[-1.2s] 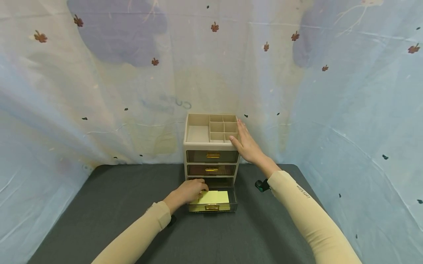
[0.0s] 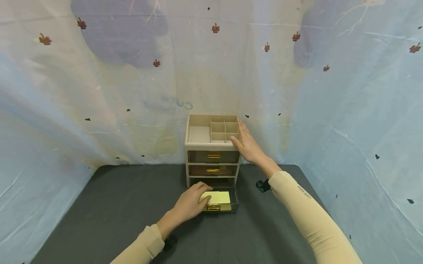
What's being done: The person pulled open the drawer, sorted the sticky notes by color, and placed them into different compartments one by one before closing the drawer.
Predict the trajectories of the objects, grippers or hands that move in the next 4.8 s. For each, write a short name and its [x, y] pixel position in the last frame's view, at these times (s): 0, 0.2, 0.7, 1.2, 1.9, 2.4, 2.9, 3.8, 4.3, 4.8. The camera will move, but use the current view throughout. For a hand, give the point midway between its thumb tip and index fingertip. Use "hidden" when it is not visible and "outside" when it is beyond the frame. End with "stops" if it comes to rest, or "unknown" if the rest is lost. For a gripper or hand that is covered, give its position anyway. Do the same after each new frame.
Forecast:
clear plastic drawer with gold handle: [214, 201] [214, 201] [214, 201] [214, 201] [214, 201] [213, 201] [213, 200] [212, 194] [212, 190] [212, 187]
left hand: [209, 195] [210, 197] [210, 206] [209, 218] [210, 217] [208, 214] [208, 212] [207, 203] [207, 198] [207, 193]

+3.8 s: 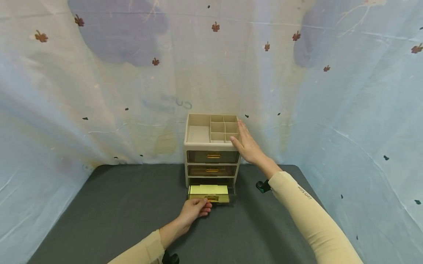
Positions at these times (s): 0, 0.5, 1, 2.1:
clear plastic drawer with gold handle: [211, 194] [211, 190] [211, 187] [211, 182]
left hand: [206, 203] [206, 198] [206, 193] [206, 184]

